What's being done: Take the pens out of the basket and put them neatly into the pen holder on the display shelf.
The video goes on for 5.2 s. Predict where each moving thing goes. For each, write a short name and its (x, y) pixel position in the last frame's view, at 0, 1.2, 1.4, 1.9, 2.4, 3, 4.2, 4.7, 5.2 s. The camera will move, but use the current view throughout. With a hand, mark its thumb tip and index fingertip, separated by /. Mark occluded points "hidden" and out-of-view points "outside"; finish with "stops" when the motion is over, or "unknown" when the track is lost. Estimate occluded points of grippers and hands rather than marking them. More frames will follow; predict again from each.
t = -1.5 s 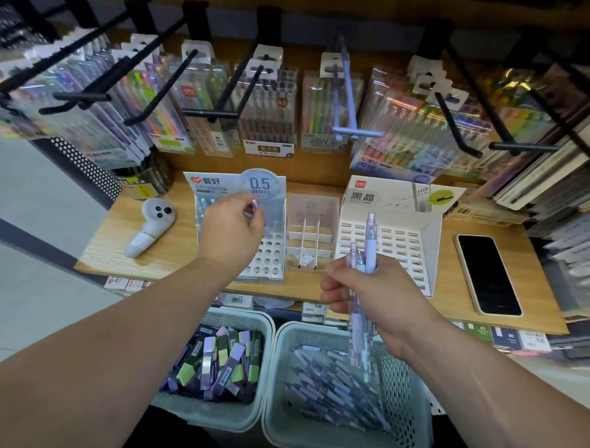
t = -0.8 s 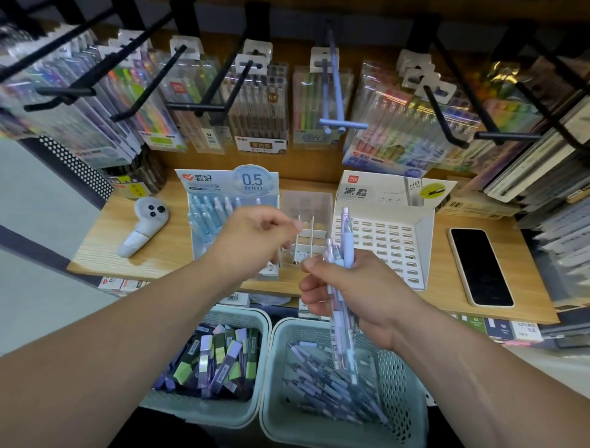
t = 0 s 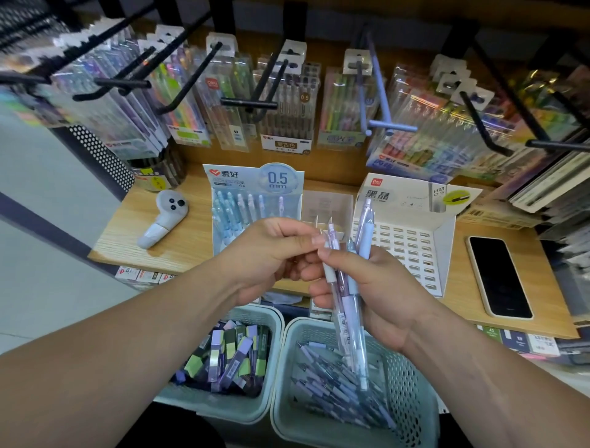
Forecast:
small bunch of pastel pens: (354, 291) (358, 291) (359, 293) (361, 287) (366, 287) (364, 288) (355, 288) (362, 281) (380, 286)
white pen: (334, 286) (312, 270) (302, 257) (244, 205) (237, 206) (236, 206) hidden hidden hidden
lilac pen: hidden (348, 272) (348, 274) (352, 269) (357, 269) (353, 267) (319, 256) (311, 230) (281, 203)
left hand: (327, 242)/(324, 254) (306, 268)/(311, 262) (304, 262)/(297, 259) (247, 199)/(247, 207) (236, 199)/(234, 206) (242, 206)/(234, 195) (298, 210)/(302, 212) (288, 188)/(294, 196) (284, 194)/(281, 197)
right hand: (318, 254)/(306, 266) (318, 256)/(314, 266) (319, 251)/(313, 260) (325, 247)/(318, 252) (331, 246)/(325, 249) (327, 248)/(322, 262) (317, 248)/(307, 264) (338, 242)/(332, 254) (354, 247)/(347, 258)

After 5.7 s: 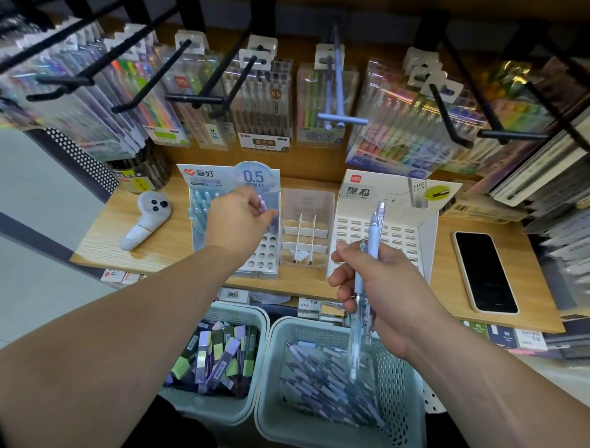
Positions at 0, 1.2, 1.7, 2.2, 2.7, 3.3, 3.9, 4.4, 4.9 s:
small bunch of pastel pens: (365, 286) (328, 249) (341, 251) (321, 265) (324, 265) (322, 266) hidden hidden hidden
light blue pen: hidden (303, 258) (284, 230) (203, 217) (197, 218) (203, 219) hidden hidden hidden
lilac pen: hidden hidden (336, 227) (312, 249) (318, 249) (315, 259) (269, 243) (240, 213) (259, 212)
pale blue pen: hidden hidden (346, 250) (325, 264) (327, 265) (329, 268) (318, 268) (345, 274) (362, 273)
left hand: (273, 209)/(261, 210) (301, 291)/(288, 298) (253, 219)/(261, 221) (181, 197)/(169, 188) (193, 210)/(186, 204) (206, 213)/(198, 205) (245, 215)/(254, 217) (232, 195)/(235, 202) (257, 207)/(254, 222)
right hand: (338, 243)/(331, 259) (320, 208)/(301, 239) (309, 223)/(312, 233) (289, 241)/(288, 250) (295, 238)/(287, 252) (306, 246)/(283, 249) (278, 247)/(274, 252) (332, 221)/(310, 252) (365, 230)/(336, 243)

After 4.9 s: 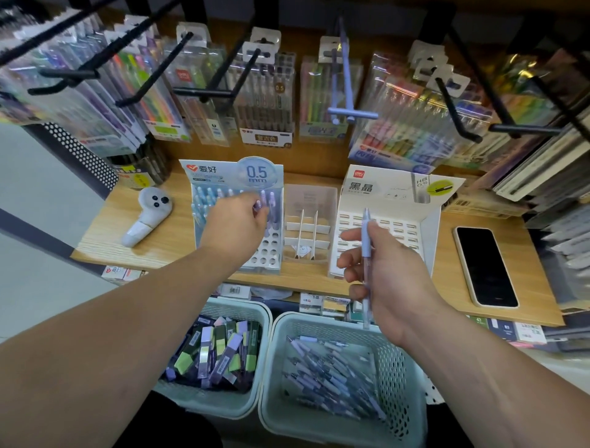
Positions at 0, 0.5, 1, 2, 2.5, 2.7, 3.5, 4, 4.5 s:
pale blue pen: (366, 268) (325, 264) (245, 227) (252, 251) (250, 200) (248, 203) (254, 203) stops
left hand: (259, 202)/(257, 218) (239, 196)/(231, 206) (217, 206)/(228, 220) (235, 218)/(249, 218) (195, 248)/(200, 243) (195, 249)/(201, 248) (193, 245)/(198, 243) (219, 269)/(206, 282) (277, 341)/(266, 350)
right hand: (369, 226)/(340, 239) (321, 229)/(318, 241) (266, 241)/(275, 234) (254, 217)/(254, 196) (251, 184)/(251, 166) (246, 191)/(245, 174) (254, 204)/(254, 186) (341, 290)/(342, 292) (352, 371)/(369, 377)

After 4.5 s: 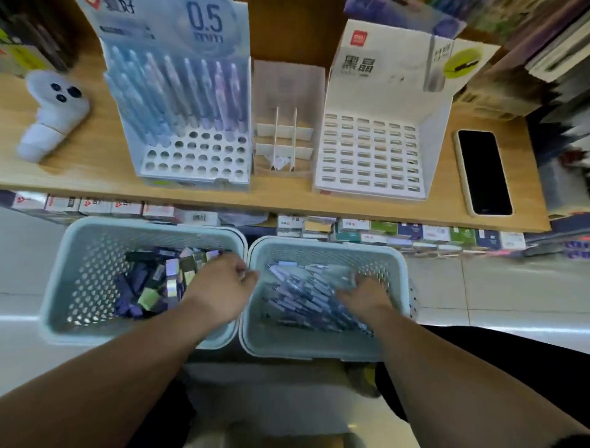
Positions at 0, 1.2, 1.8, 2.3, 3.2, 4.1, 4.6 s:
large bunch of pastel pens: (312, 296) (297, 292) (295, 293) (311, 299) (362, 271) (325, 225) (333, 169)
lilac pen: hidden hidden hidden hidden (280, 226) (182, 118) (130, 134)
white pen: hidden hidden hidden hidden hidden (246, 121) (215, 173)
left hand: (256, 268)/(243, 278) (255, 298)/(236, 293) (255, 298)/(235, 293) (254, 297)/(235, 293) (298, 227)/(305, 231) (219, 62)/(242, 79) (178, 83)/(179, 110)
right hand: (335, 291)/(352, 294) (301, 319)/(329, 279) (305, 331)/(311, 309) (316, 325)/(318, 307) (337, 289)/(335, 272) (306, 270)/(292, 234) (287, 198)/(288, 173)

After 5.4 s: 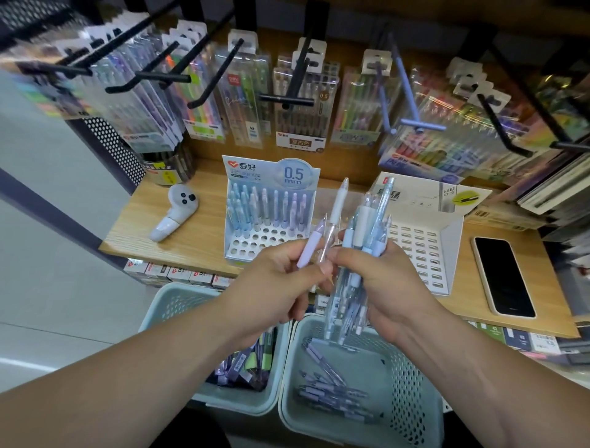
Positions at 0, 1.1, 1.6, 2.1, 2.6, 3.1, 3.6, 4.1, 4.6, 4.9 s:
large bunch of pastel pens: (360, 263) (388, 261) (393, 260) (382, 260) (376, 253) (397, 238) (380, 253) (389, 255) (400, 256) (406, 258)
lilac pen: (309, 251) (252, 192) (257, 189) (259, 189) (329, 259) (319, 241) (308, 234) (290, 212) (301, 207) (301, 211)
white pen: (333, 222) (255, 210) (262, 215) (265, 212) stops
left hand: (327, 261)/(336, 258) (255, 202)/(250, 208) (258, 202)/(248, 208) (271, 198)/(261, 196) (327, 261)/(325, 277) (292, 239)/(287, 248) (271, 219)/(277, 216) (276, 186)/(269, 177) (301, 202)/(298, 200) (302, 207)/(304, 200)
right hand: (325, 256)/(330, 243) (357, 246)/(365, 238) (363, 248)/(371, 238) (351, 251)/(359, 243) (342, 237)/(351, 229) (365, 222)/(375, 213) (343, 245)/(352, 237) (354, 251)/(366, 238) (365, 247)/(377, 234) (372, 248)/(382, 233)

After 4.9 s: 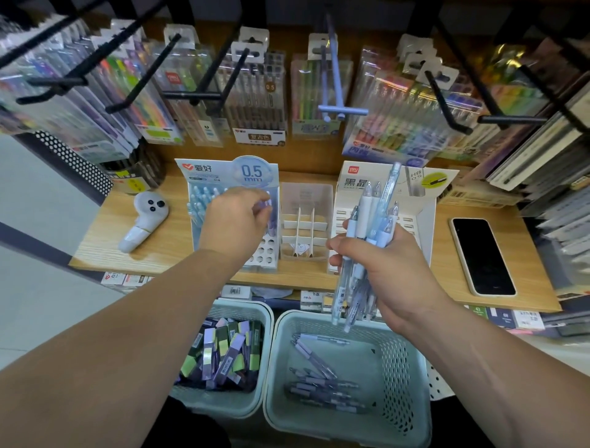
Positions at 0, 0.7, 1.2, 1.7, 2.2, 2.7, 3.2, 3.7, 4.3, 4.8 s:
large bunch of pastel pens: (365, 249) (323, 249) (322, 246) (323, 250) (346, 232) (342, 239) (313, 252) (312, 252) (307, 263) (308, 253)
light blue pen: hidden hidden hidden hidden (309, 237) (256, 230) (187, 250) (181, 233) (187, 225) (181, 233)
left hand: (265, 205)/(267, 197) (215, 206)/(203, 198) (228, 191)/(225, 192) (314, 255)/(296, 253) (292, 262)/(293, 257) (226, 234)/(229, 228) (175, 235)/(179, 235) (168, 218)/(176, 215) (186, 221)/(186, 211) (274, 269)/(270, 278)
right hand: (330, 242)/(341, 225) (290, 250)/(297, 241) (290, 244)/(300, 232) (295, 236)/(300, 229) (320, 202)/(333, 205) (316, 208)/(320, 211) (281, 231)/(290, 228) (282, 235)/(290, 230) (275, 249)/(282, 243) (278, 241)/(285, 230)

